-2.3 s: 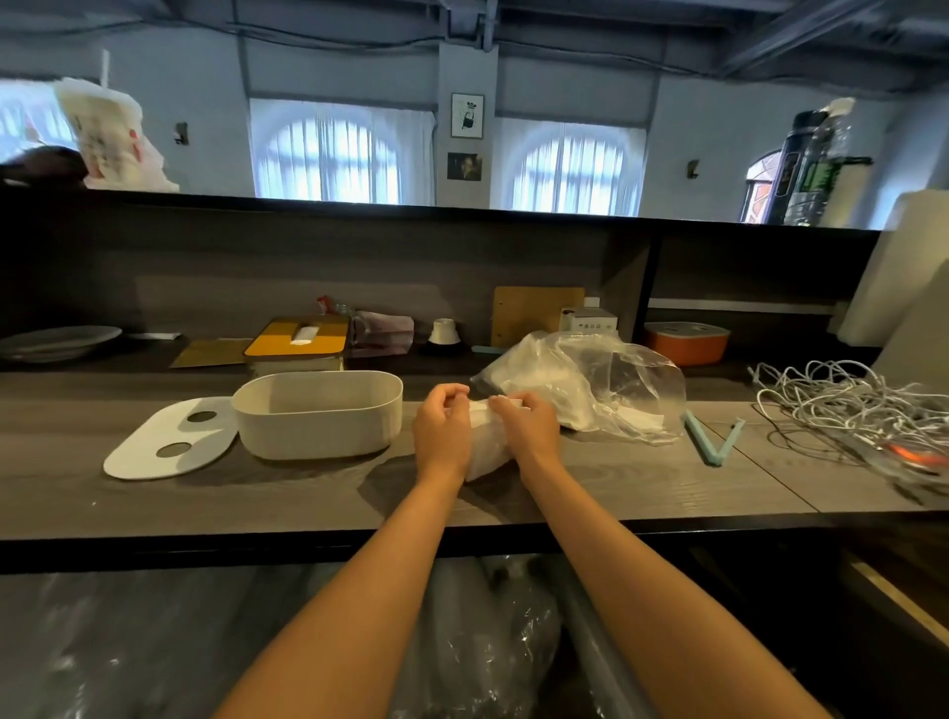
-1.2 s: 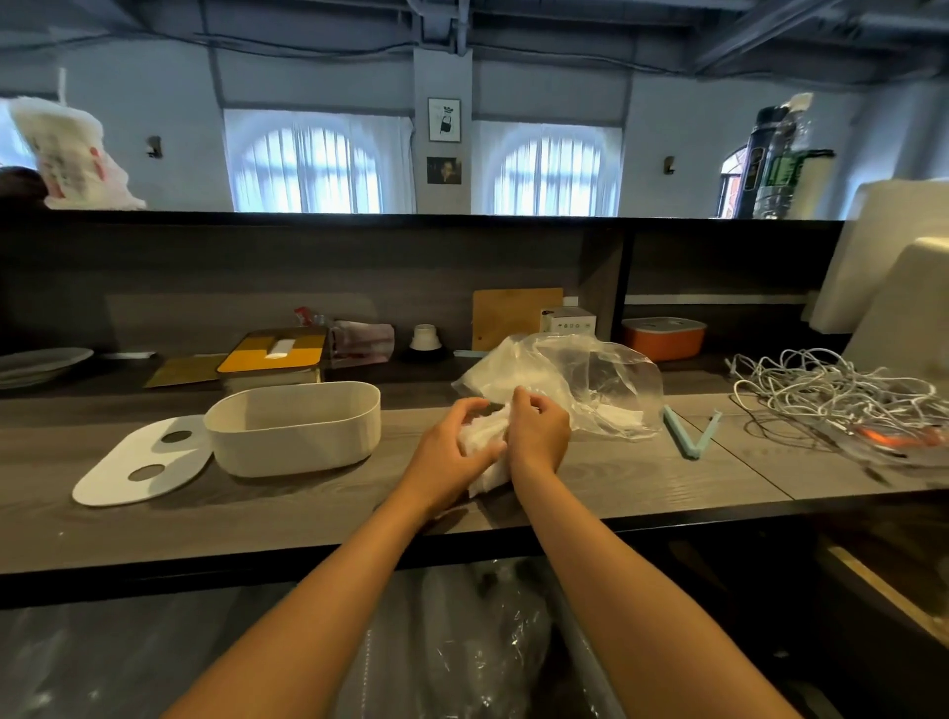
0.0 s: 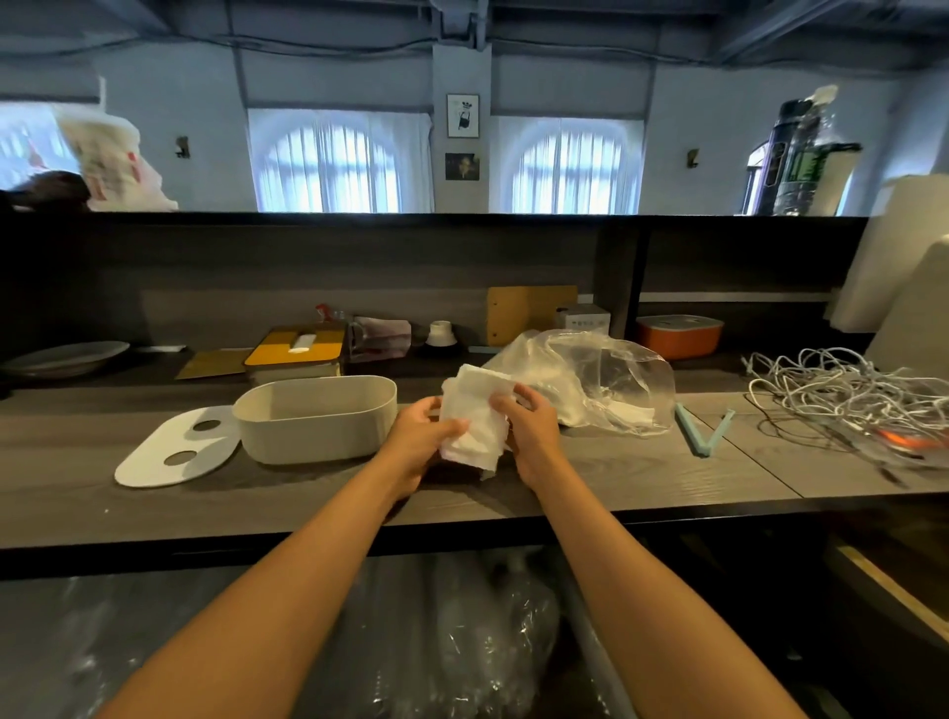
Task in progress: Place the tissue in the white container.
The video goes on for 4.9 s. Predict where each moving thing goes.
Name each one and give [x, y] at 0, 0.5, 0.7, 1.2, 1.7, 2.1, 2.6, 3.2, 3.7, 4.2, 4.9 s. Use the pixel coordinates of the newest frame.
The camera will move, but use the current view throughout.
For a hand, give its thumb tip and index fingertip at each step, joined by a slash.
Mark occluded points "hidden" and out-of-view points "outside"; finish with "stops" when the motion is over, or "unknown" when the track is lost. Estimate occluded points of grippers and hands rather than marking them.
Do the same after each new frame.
stack of white tissues: [476, 417] [462, 411] [452, 407] [460, 411] [461, 413] [412, 389] [472, 410] [472, 396] [471, 416] [476, 431] [485, 431]
left hand: [466, 424]/[457, 403] [451, 397]/[449, 399] [451, 396]/[441, 395] [447, 406]/[436, 395] [420, 402]/[436, 401] [382, 372]/[391, 376] [440, 388]/[448, 394] [404, 386]/[433, 407] [458, 417]/[452, 402] [434, 392]/[445, 393] [454, 381]/[462, 414]
right hand: [490, 402]/[503, 387] [480, 390]/[471, 396] [459, 429]/[454, 400] [476, 413]/[483, 386] [477, 414]/[480, 398] [515, 403]/[522, 396] [524, 379]/[483, 396] [492, 397]/[487, 378] [488, 410]/[489, 385] [486, 389]/[485, 400] [498, 382]/[494, 411]

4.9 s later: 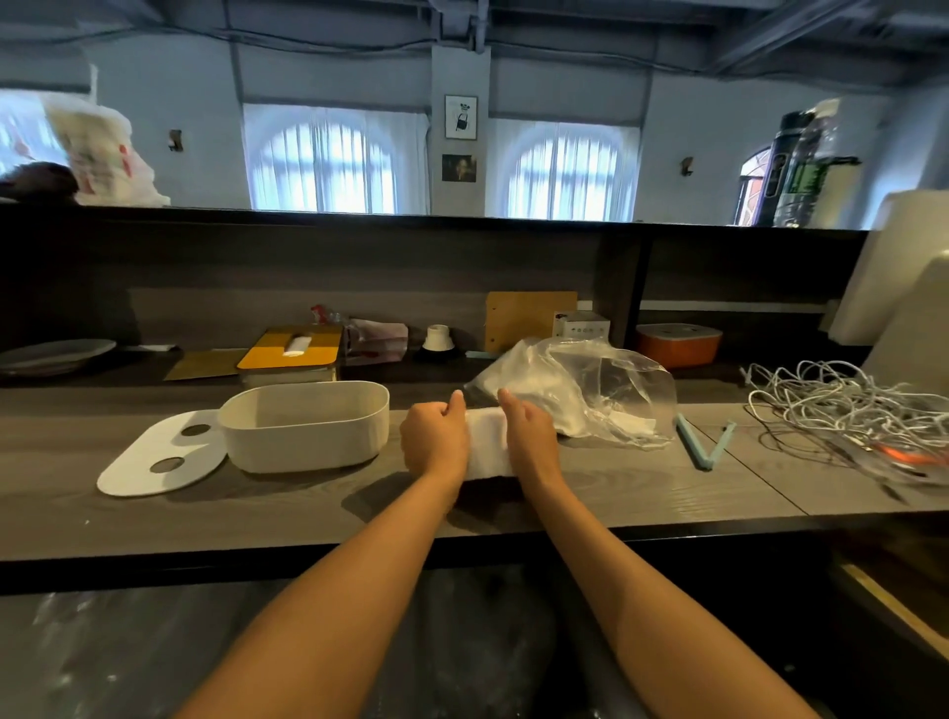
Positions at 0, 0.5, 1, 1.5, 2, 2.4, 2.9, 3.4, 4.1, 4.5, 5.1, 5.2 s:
stack of white tissues: [486, 442] [543, 427] [560, 424] [575, 389] [554, 402] [595, 412] [578, 405] [583, 408] [608, 422] [599, 415] [502, 376] [497, 379]
left hand: [454, 390]/[463, 424] [540, 421]/[536, 421] [553, 395]/[545, 414] [583, 385]/[586, 385] [561, 396]/[555, 393] [581, 376]/[602, 391] [588, 399]/[577, 394] [580, 396]/[582, 397] [589, 391]/[605, 403] [607, 424]/[613, 410] [507, 366]/[496, 360] [500, 370]/[492, 365]
right hand: [500, 392]/[496, 422] [546, 406]/[555, 401] [577, 406]/[563, 400] [634, 388]/[624, 387] [625, 412]/[622, 420] [617, 381]/[600, 381] [608, 391]/[608, 377] [628, 383]/[622, 380] [625, 379]/[622, 367] [619, 382]/[616, 370] [596, 379]/[593, 383] [571, 375]/[581, 378]

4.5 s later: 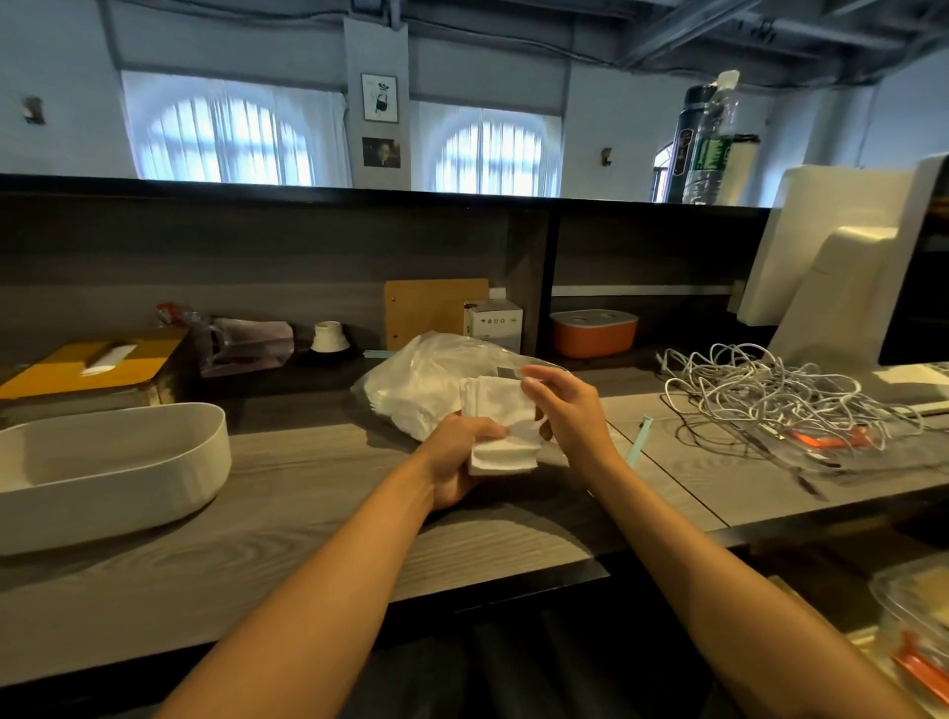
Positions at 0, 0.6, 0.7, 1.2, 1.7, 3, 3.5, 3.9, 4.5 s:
stack of white tissues: [500, 424] [382, 384] [379, 387] [406, 405] [409, 402] [388, 394] [448, 398] [444, 400] [416, 390]
clear plastic bag of tissues: [460, 391] [460, 391] [460, 391] [465, 384] [476, 394] [479, 411] [489, 419] [481, 409] [503, 423]
left hand: [509, 435]/[516, 416] [388, 371]/[375, 363] [380, 376]/[373, 369] [411, 390]/[417, 387] [414, 387]/[422, 388] [387, 372]/[386, 382] [449, 379]/[466, 381] [442, 384]/[453, 385] [393, 363]/[423, 369]
right hand: [521, 382]/[519, 368] [496, 380]/[496, 384] [467, 377]/[483, 378] [451, 355]/[444, 371] [436, 366]/[471, 382] [505, 338]/[519, 348] [494, 369]/[501, 372] [507, 340]/[516, 356] [459, 302]/[442, 331]

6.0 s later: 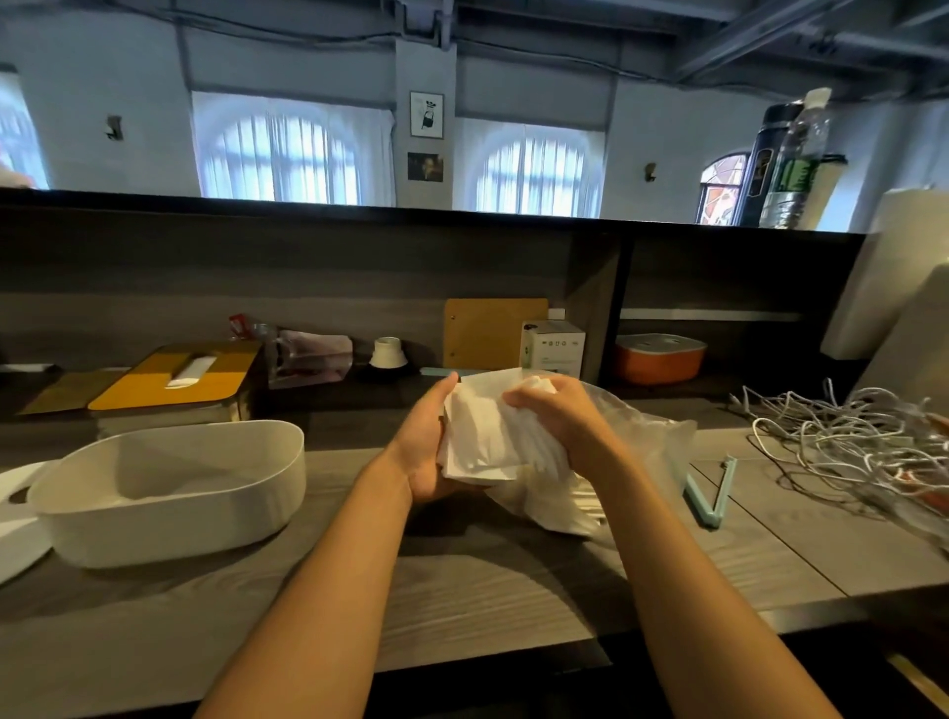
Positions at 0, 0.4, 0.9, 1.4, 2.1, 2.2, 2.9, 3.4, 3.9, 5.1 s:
stack of white tissues: [492, 427] [491, 437] [490, 418] [491, 427] [510, 429] [509, 417] [506, 408] [501, 402] [501, 421] [496, 416]
left hand: [466, 381]/[499, 398] [487, 387]/[506, 403] [445, 372]/[493, 397] [489, 418]/[493, 417] [516, 423]/[508, 421] [501, 414]/[493, 411] [497, 400]/[480, 393] [475, 392]/[480, 390] [460, 376]/[504, 395] [500, 422]/[498, 410]
right hand: [499, 391]/[509, 392] [490, 397]/[493, 381] [519, 371]/[520, 369] [522, 382]/[522, 377] [557, 357]/[519, 380] [581, 359]/[532, 375] [500, 390]/[517, 391] [519, 379]/[529, 383] [503, 391]/[515, 378] [525, 375]/[556, 355]

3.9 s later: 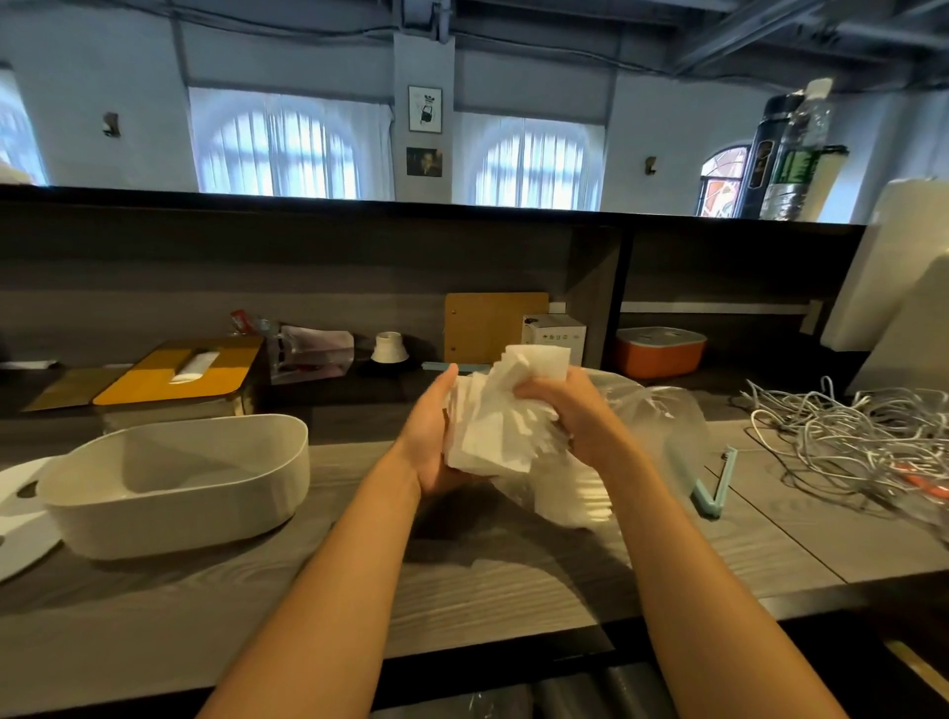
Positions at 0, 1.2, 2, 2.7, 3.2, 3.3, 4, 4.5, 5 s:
stack of white tissues: [503, 414] [497, 409] [502, 404] [493, 399] [489, 405] [495, 402] [449, 438] [406, 476] [402, 488]
left hand: [462, 370]/[506, 388] [502, 415]/[500, 403] [491, 388]/[498, 395] [506, 406]/[498, 388] [483, 386]/[486, 392] [470, 374]/[493, 387] [462, 411]/[453, 396] [375, 458]/[360, 431] [364, 443]/[357, 435]
right hand: [505, 384]/[516, 371] [526, 368]/[557, 349] [539, 341]/[542, 330] [514, 362]/[516, 371] [561, 346]/[560, 348] [537, 353]/[530, 356] [467, 406]/[448, 421] [416, 481]/[432, 442] [415, 432]/[439, 427]

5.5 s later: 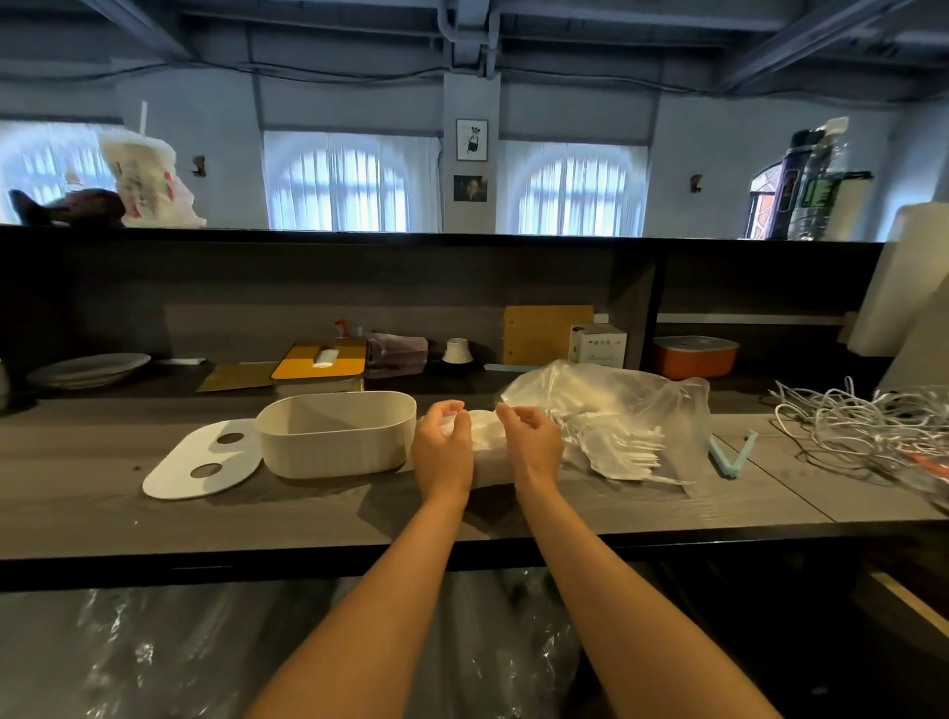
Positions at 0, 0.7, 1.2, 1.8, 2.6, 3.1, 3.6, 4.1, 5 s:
stack of white tissues: [486, 448] [483, 448] [485, 450] [485, 452] [455, 418] [467, 441] [452, 429] [482, 437] [478, 450]
left hand: [456, 407]/[460, 402] [450, 411]/[446, 399] [448, 409]/[456, 412] [446, 408]/[460, 410] [439, 409]/[430, 398] [469, 414]/[451, 426] [441, 407]/[437, 417] [468, 431]/[450, 414] [436, 416]/[437, 412]
right hand: [502, 404]/[505, 410] [499, 406]/[500, 405] [503, 408]/[504, 417] [506, 407]/[506, 419] [465, 411]/[473, 396] [492, 397]/[481, 410] [449, 442]/[452, 408] [506, 439]/[515, 402] [495, 414]/[508, 401]

